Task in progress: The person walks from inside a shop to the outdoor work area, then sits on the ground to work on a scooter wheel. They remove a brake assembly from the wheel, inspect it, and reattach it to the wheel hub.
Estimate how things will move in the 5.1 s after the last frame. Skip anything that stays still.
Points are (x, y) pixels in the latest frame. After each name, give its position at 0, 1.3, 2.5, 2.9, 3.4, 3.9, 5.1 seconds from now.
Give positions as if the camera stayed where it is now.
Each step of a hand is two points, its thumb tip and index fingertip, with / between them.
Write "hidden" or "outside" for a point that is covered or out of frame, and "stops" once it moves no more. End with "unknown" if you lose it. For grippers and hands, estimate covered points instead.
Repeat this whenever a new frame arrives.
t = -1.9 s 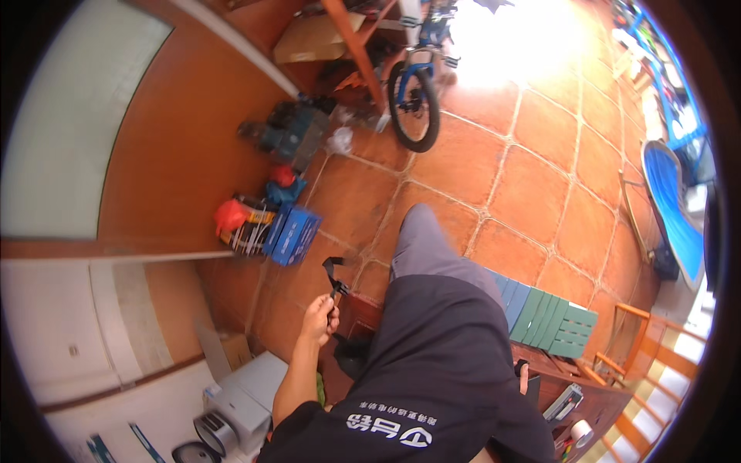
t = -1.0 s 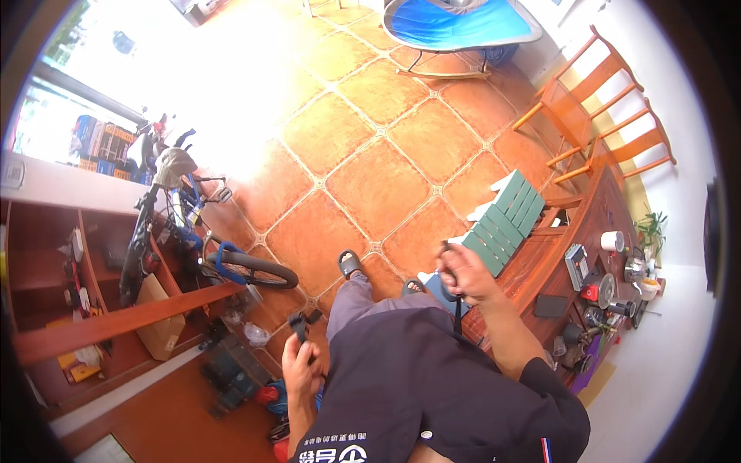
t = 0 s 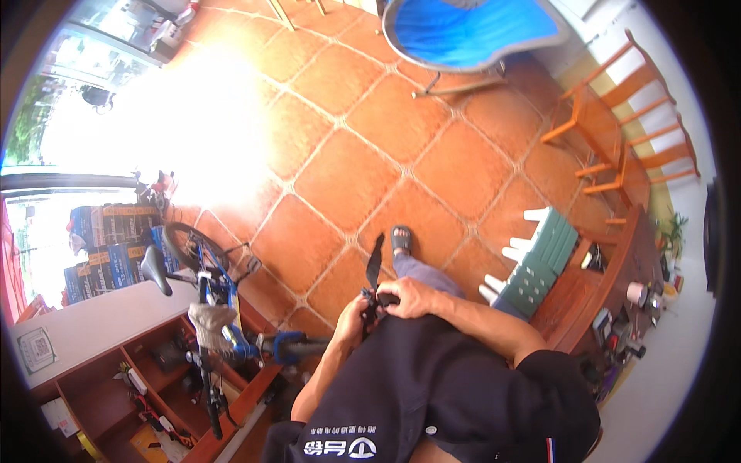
left hand: (369, 302)/(376, 295) (271, 79)/(277, 84) (185, 62)/(191, 64) (173, 58)/(180, 61) (160, 52)/(163, 53) (137, 66)/(139, 65) (121, 65)/(123, 68)
right hand: (386, 306)/(381, 297) (274, 65)/(274, 70) (193, 51)/(198, 55) (178, 48)/(183, 53) (169, 47)/(170, 54) (145, 66)/(147, 69) (122, 64)/(123, 63)

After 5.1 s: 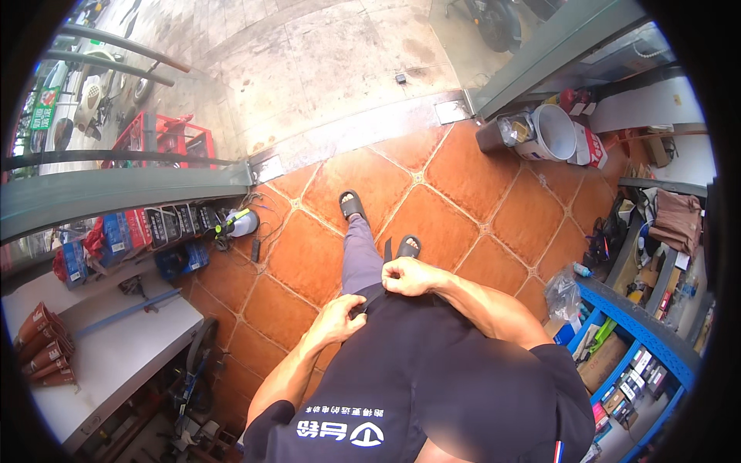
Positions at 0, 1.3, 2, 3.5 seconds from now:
left hand: (363, 317)/(362, 300) (319, 93)/(321, 100) (294, 34)/(292, 34) (266, 8)/(265, 11)
right hand: (386, 285)/(389, 287) (330, 89)/(321, 84) (300, 13)/(293, 13) outside

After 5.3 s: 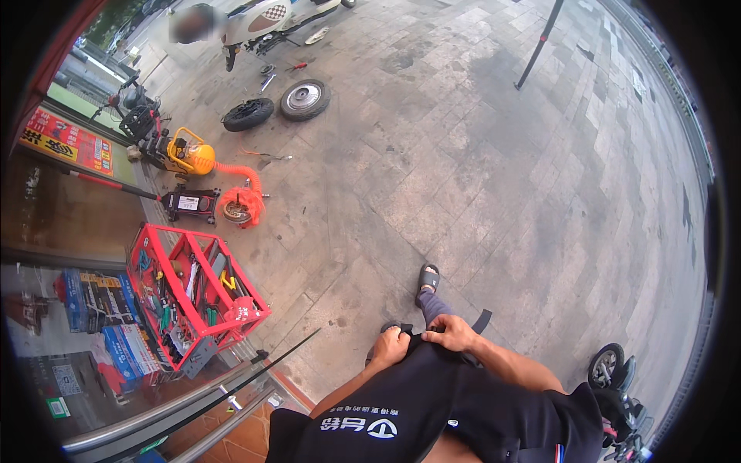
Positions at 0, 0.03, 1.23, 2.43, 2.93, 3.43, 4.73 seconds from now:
left hand: (402, 336)/(397, 341) (407, 329)/(402, 334) (426, 273)/(414, 264) (309, 149)/(311, 155) (304, 94)/(304, 102) (288, 106)/(286, 111) (275, 120)/(274, 122)
right hand: (420, 340)/(429, 336) (426, 330)/(434, 327) (454, 275)/(450, 277) (386, 93)/(387, 101) (385, 60)/(391, 65) (341, 68)/(346, 70) (304, 96)/(308, 98)

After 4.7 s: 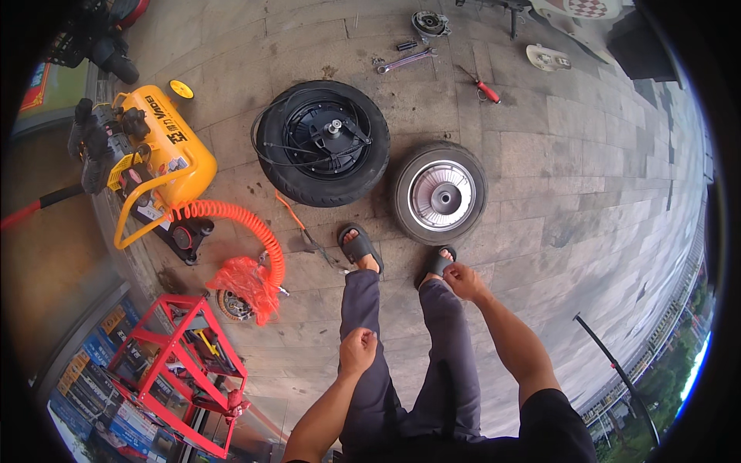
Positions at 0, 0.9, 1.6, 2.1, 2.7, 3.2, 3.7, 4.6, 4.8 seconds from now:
silver axle nut: (337, 124) (337, 124) (337, 124) (337, 124) (337, 124) (335, 126) (338, 125) (397, 116) (418, 128)
left hand: (373, 335)/(369, 336) (405, 237)/(398, 229) (401, 260)/(396, 242) (401, 259)/(394, 241) (403, 258)/(396, 240) (405, 259)/(395, 246) (406, 261)/(397, 247) (403, 267)/(399, 244) (406, 270)/(402, 247)
right hand: (446, 274)/(447, 275) (368, 144)/(367, 125) (356, 123)/(352, 108) (355, 118)/(352, 104) (354, 125)/(349, 105) (345, 126)/(342, 107) (353, 119)/(346, 111) (395, 116)/(397, 108) (416, 133)/(419, 125)

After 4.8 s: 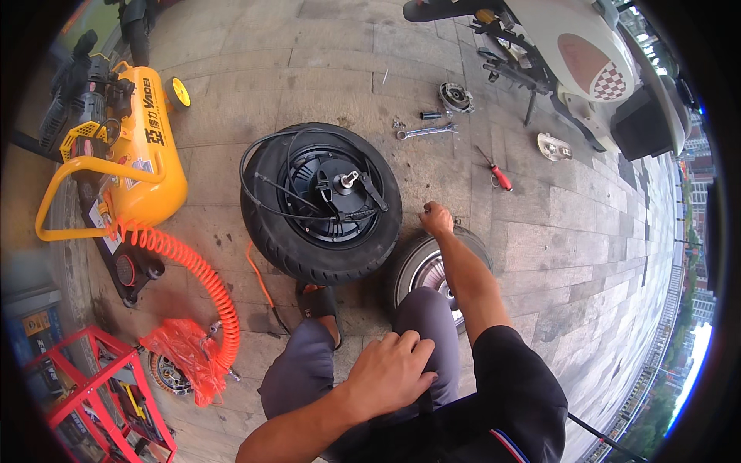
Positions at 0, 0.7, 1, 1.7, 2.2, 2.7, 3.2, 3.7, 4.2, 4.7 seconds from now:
black drum brake assembly with cable: (344, 189) (344, 189) (344, 189) (346, 185) (347, 184) (357, 173) (419, 164) (493, 210) (496, 276) (497, 294)
silver axle nut: (427, 208) (428, 220) stops
small metal axle spacer: (346, 182) (347, 178) (365, 163) hidden hidden hidden hidden (418, 226) stops
left hand: (430, 377)/(426, 348) (434, 373)/(427, 351) (431, 379)/(428, 351) (433, 387)/(433, 356) (426, 385)/(422, 357) (429, 383)/(426, 353) (434, 381)/(431, 352) (427, 381)/(426, 350) (448, 343)/(447, 314) (432, 322)/(431, 297)
right hand: (423, 214)/(427, 206) (348, 187)/(347, 171) (367, 172)/(369, 161) (369, 188)/(374, 170) (365, 184)/(372, 169) (378, 174)/(384, 160) (440, 176)/(430, 174) (491, 230)/(472, 220) (493, 294)/(481, 287) (491, 313)/(487, 307)

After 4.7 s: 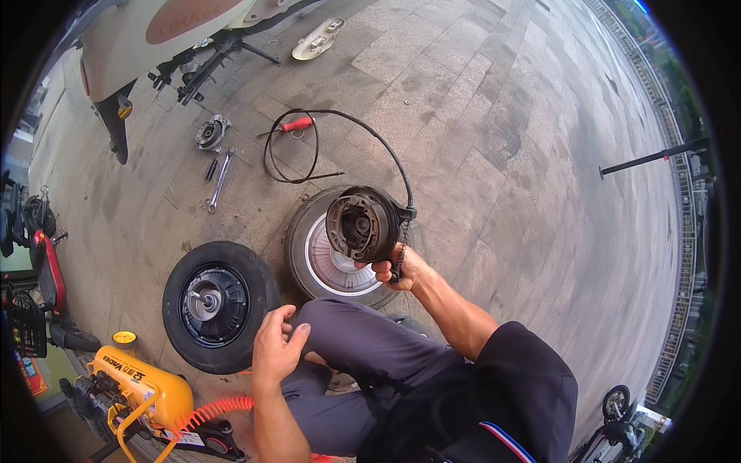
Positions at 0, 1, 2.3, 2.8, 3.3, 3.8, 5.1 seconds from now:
black drum brake assembly with cable: (362, 225) (386, 243) (388, 247) (388, 248) (388, 247) (390, 245) (356, 252)
left hand: (305, 328)/(291, 309) (308, 330)/(293, 312) (290, 380)/(290, 373) stops
right hand: (375, 245)/(364, 247) (405, 247)/(400, 248) (404, 254)/(409, 238) (403, 254)/(407, 237) (402, 258)/(408, 240) (403, 254)/(410, 237) (372, 259)/(350, 226)

